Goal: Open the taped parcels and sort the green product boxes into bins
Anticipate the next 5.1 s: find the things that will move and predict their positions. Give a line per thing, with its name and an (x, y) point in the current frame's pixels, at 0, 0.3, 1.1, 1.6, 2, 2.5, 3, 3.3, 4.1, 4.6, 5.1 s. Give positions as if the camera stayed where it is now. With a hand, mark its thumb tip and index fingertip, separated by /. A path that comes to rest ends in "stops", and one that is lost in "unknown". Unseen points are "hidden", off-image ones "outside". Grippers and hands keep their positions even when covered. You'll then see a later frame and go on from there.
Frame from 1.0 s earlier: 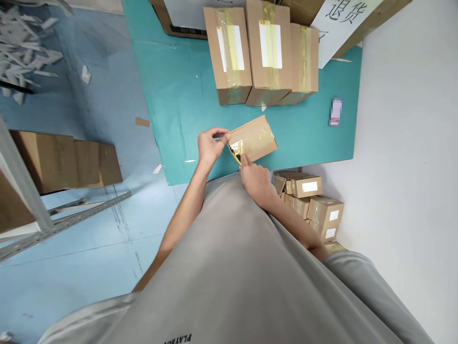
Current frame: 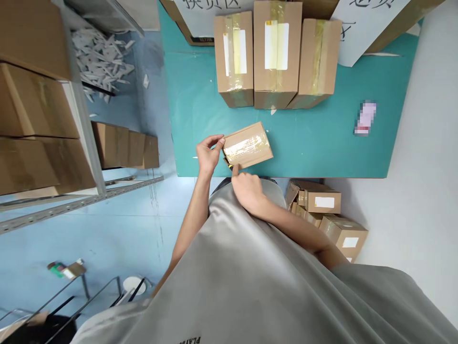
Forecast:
small cardboard parcel: (248, 146) (249, 145) (244, 143) (246, 144) (250, 143) (250, 145) (250, 147) (251, 148) (238, 149) (243, 146) (250, 148)
yellow and black utility knife: (261, 151) (280, 142) (271, 149) (272, 148) (275, 147) (276, 157) (285, 160) (285, 160) (275, 152) (279, 150) (239, 156)
left hand: (225, 137)/(223, 137) (239, 139)/(234, 130) (260, 149)/(264, 137) (262, 148)/(266, 137) (265, 147)/(269, 139) (265, 148)/(268, 141) (271, 136)/(274, 134) (274, 125)/(277, 126) (229, 148)/(225, 128) (222, 152)/(219, 139) (228, 152)/(230, 146)

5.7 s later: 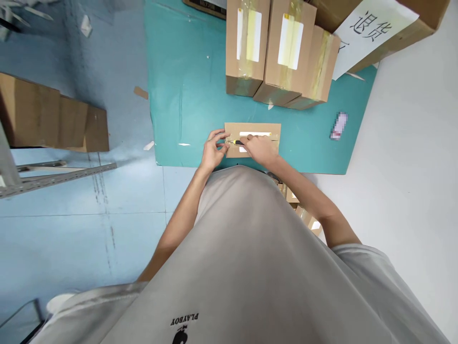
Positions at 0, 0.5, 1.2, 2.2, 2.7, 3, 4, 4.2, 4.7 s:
small cardboard parcel: (252, 140) (254, 140) (234, 135) (265, 136) (265, 133) (264, 136) stops
yellow and black utility knife: (238, 143) (289, 141) (272, 146) (256, 148) (251, 144) (246, 152) (286, 148) (283, 145) (283, 155)
left hand: (229, 142)/(230, 135) (231, 139)/(228, 133) (201, 140)/(198, 128) (249, 122)/(244, 120) (247, 122)/(245, 121) (248, 120)/(244, 121) (280, 146)/(285, 137) (277, 145)/(282, 137) (275, 144)/(283, 137)
right hand: (243, 144)/(242, 143) (294, 142)/(290, 144) (264, 142)/(265, 147) (256, 152)/(256, 141) (252, 152)/(254, 142) (250, 163)/(251, 156) (287, 151)/(285, 142) (286, 153)/(285, 141) (284, 166)/(285, 155)

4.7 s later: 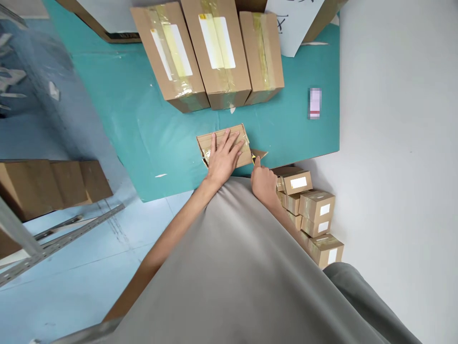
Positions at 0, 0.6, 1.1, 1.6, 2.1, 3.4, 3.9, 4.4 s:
small cardboard parcel: (224, 148) (195, 157) (201, 158) (218, 154) (220, 151) (214, 163) stops
yellow and black utility knife: (254, 159) (259, 141) (247, 138) (247, 142) hidden hidden hidden hidden
clear bubble wrap piece: hidden (187, 175) (187, 175) (187, 175) (187, 175) (216, 168) (108, 150) (141, 143)
left hand: (240, 151)/(247, 141) (183, 169)/(177, 149) (177, 165)/(171, 154) unknown
right hand: (257, 170)/(258, 157) (259, 145)/(262, 140) (241, 144)/(240, 140) (238, 145)/(242, 138) (240, 132)/(247, 135) (229, 164)/(221, 146) (184, 127)/(172, 112) (183, 120)/(176, 107)

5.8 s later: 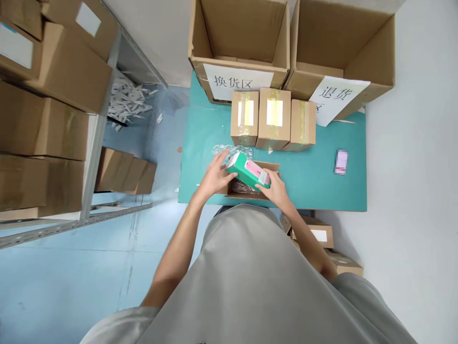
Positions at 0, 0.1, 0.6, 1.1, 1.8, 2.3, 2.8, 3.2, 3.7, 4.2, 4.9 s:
green product box: (248, 171) (254, 163) (250, 153) (254, 149) (253, 151) (252, 154) (249, 157) (253, 157) (252, 156) (256, 157) (255, 153)
left hand: (235, 174)/(233, 153) (239, 174)/(233, 158) (245, 176)/(242, 167) (248, 178)/(239, 166) (248, 177)/(240, 168) (248, 180)/(236, 170) (246, 180)/(236, 171) (245, 178)/(239, 172) (248, 177)/(240, 169) (250, 182)/(240, 172) (228, 149)/(231, 156)
right hand: (256, 185)/(260, 171) (256, 177)/(262, 166) (258, 168)/(256, 163) (249, 163)/(263, 151) (250, 165)/(263, 153) (250, 164)/(263, 151) (251, 165)/(259, 153) (254, 163)/(266, 149) (253, 161)/(265, 147) (266, 153)/(277, 139) (249, 171)/(261, 153)

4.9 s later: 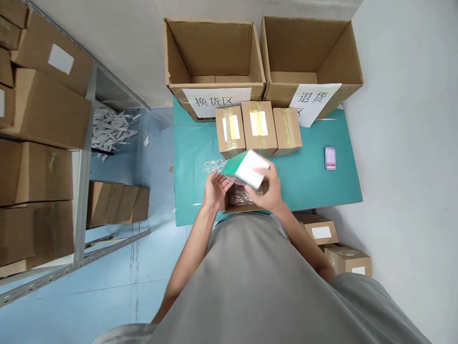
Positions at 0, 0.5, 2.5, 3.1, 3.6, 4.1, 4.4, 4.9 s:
green product box: (246, 169) (236, 182) (184, 74) (189, 81) hidden hidden hidden hidden
clear bubble wrap piece: (240, 196) (240, 196) (240, 196) (240, 196) (249, 191) (248, 193) (237, 192) (227, 170)
left hand: (219, 168)/(224, 173) (224, 168)/(226, 174) (183, 75)/(185, 76) (231, 190)/(234, 189) (239, 203)/(244, 188) (244, 196)/(246, 195) (223, 189)/(229, 188) (221, 174)/(221, 160)
right hand: (243, 187)/(252, 168) (232, 199)/(234, 183) (195, 76)/(197, 80) (254, 192)/(251, 198) (256, 205)/(255, 200) (252, 201)/(250, 189) (243, 195)/(241, 187) (227, 173)/(229, 167)

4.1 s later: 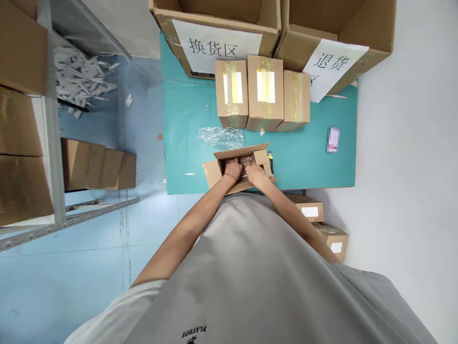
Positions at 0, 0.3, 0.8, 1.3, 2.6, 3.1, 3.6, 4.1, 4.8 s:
small cardboard parcel: (240, 169) (240, 169) (240, 169) (240, 169) (242, 171) (232, 163) (233, 164) (239, 164) (237, 163)
clear bubble wrap piece: (222, 137) (222, 137) (217, 136) (208, 147) hidden hidden hidden hidden hidden
clear bubble wrap piece: (244, 167) (233, 163) (222, 140) (210, 148) hidden hidden hidden hidden hidden
left hand: (241, 169)/(242, 169) (220, 157)/(226, 157) (216, 143)/(217, 128) (203, 146)/(203, 139) (220, 172)/(216, 167) (212, 169)/(209, 166) (212, 170)/(210, 169) (211, 175)/(210, 165) (216, 180)/(214, 175)
right hand: (248, 175)/(247, 163) (240, 167)/(239, 158) (223, 143)/(225, 137) (209, 146)/(206, 139) (257, 169)/(271, 154) (257, 160)/(260, 156) (254, 159)/(257, 156) (263, 170)/(261, 166) (257, 174)/(256, 164)

